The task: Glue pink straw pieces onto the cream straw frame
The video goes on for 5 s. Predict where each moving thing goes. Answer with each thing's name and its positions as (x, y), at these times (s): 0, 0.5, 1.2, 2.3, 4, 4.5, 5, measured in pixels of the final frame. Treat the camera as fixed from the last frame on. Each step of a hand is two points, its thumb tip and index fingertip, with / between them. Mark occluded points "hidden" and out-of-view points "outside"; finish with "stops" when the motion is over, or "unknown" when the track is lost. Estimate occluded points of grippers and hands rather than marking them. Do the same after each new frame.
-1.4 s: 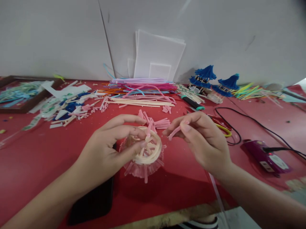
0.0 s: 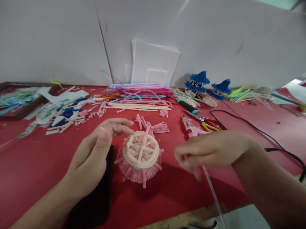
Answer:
pink hot glue gun: (193, 129) (193, 129) (193, 129) (193, 129) (193, 129) (213, 108) (193, 157)
short pink straw piece: (199, 112) (197, 114) (192, 123) (185, 117) (174, 127) stops
right hand: (183, 156)/(192, 161) (201, 103)/(201, 109) (191, 111)/(191, 118) (186, 103)/(188, 112) (205, 134)/(195, 129) (197, 120)/(191, 118) (178, 159)/(175, 152)

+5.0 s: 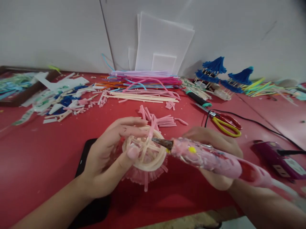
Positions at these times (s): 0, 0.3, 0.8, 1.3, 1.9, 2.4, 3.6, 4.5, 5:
pink hot glue gun: (213, 160) (212, 162) (211, 162) (210, 165) (207, 164) (209, 162) (212, 162) (212, 161) (223, 155)
left hand: (138, 147)/(147, 135) (147, 140)/(150, 143) (148, 140)/(147, 146) (147, 142)/(147, 145) (145, 140)/(144, 148) (145, 140)/(145, 147) (144, 139)/(142, 147) (146, 139)/(148, 145) (144, 142)/(150, 139)
right hand: (188, 159)/(184, 150) (197, 159)/(191, 152) (196, 156)/(193, 153) (199, 152)/(193, 151) (195, 152)/(191, 151) (197, 151)/(191, 150) (196, 150)/(191, 149) (197, 154)/(189, 149) (209, 151)/(202, 149)

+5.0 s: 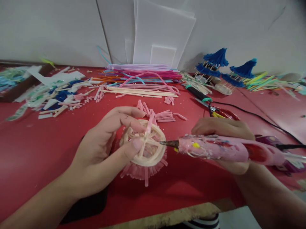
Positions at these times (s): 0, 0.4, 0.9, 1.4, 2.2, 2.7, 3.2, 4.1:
round cream straw frame with pink fringe: (145, 149) (144, 150) (144, 149) (143, 147) (140, 148) (141, 147) (144, 138) (144, 138)
pink hot glue gun: (221, 149) (221, 148) (222, 149) (230, 137) (212, 139) stops
short pink straw piece: hidden hidden hidden hidden hidden hidden (162, 110) (163, 77)
left hand: (140, 137)/(145, 134) (146, 138)/(152, 134) (147, 139)/(151, 135) (148, 142)/(145, 119) (135, 161)/(129, 118) (141, 160)/(130, 124) unknown
right hand: (207, 146)/(200, 143) (210, 145)/(204, 143) (212, 146)/(208, 146) (214, 137)/(208, 132) (187, 118)/(187, 117) (168, 110)/(165, 110) (167, 110)/(162, 111) (164, 81)/(166, 88)

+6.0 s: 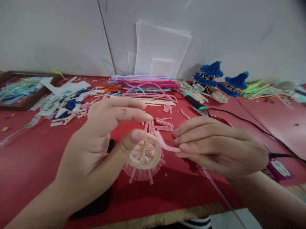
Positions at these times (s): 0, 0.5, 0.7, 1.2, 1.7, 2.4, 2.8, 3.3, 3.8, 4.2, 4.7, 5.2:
short pink straw piece: (165, 146) (155, 145) (155, 146) (154, 146) (158, 148) (150, 141) (150, 142) (149, 142) (148, 142) (155, 145) (153, 144) (152, 145)
left hand: (140, 130)/(150, 123) (142, 143)/(141, 128) (137, 140)/(138, 129) (137, 145)/(144, 133) (149, 169)/(138, 126) (141, 144)/(145, 144) (142, 145)/(146, 143) (140, 144)/(145, 144) (142, 145)/(145, 144) (144, 165)/(141, 123) (147, 164)/(145, 128) (149, 164)/(149, 130)
right hand: (178, 153)/(179, 158) (173, 152)/(169, 153) (171, 153)/(168, 157) (171, 153)/(168, 154) (171, 154)/(166, 150) (151, 142)/(154, 146) (152, 143)/(153, 147) (151, 144)/(153, 147) (150, 146)/(150, 146) (166, 154)/(162, 145) (168, 152)/(163, 151) (166, 150)/(161, 151)

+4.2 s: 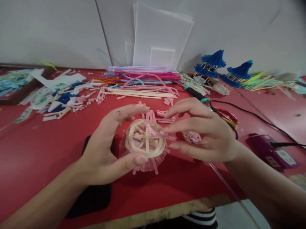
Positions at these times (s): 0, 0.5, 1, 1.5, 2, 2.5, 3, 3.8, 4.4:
short pink straw piece: (158, 134) (155, 134) (153, 134) (154, 134) (150, 130) (150, 129) (149, 128) (151, 129) (160, 133)
left hand: (146, 156)/(141, 108) (149, 155)/(146, 115) (151, 155)/(151, 116) (152, 156)/(145, 120) (141, 136)/(143, 126) (141, 136)/(139, 128) (143, 136)/(139, 127) (144, 136)/(138, 128) (142, 135)/(131, 131)
right hand: (170, 143)/(165, 133) (172, 141)/(167, 140) (170, 138)/(165, 140) (171, 138)/(165, 142) (157, 131)/(157, 130) (153, 130)/(156, 134) (153, 129)/(156, 133) (153, 131)/(155, 135) (161, 126)/(166, 130)

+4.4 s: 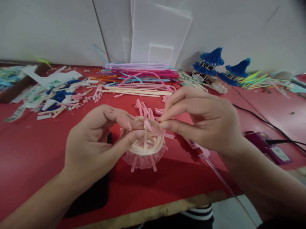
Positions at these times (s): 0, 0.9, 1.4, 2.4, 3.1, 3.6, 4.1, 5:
round cream straw frame with pink fringe: (144, 142) (142, 142) (142, 142) (142, 142) (146, 141) (151, 144) (147, 144) (146, 144)
pink hot glue gun: (198, 149) (198, 149) (198, 149) (198, 149) (196, 131) (227, 89) (222, 131) (210, 134)
short pink straw piece: (159, 132) (159, 132) (159, 132) (159, 132) (164, 131) (163, 128) (149, 122) (135, 128)
left hand: (139, 134)/(128, 130) (121, 118)/(121, 118) (169, 122)/(169, 108) unknown
right hand: (159, 124)/(164, 128) (178, 112)/(182, 116) (200, 110)/(178, 120) (207, 123)/(206, 125) (202, 135)/(193, 123) (191, 110)/(192, 109) (186, 133)/(185, 132) (187, 140)/(184, 138)

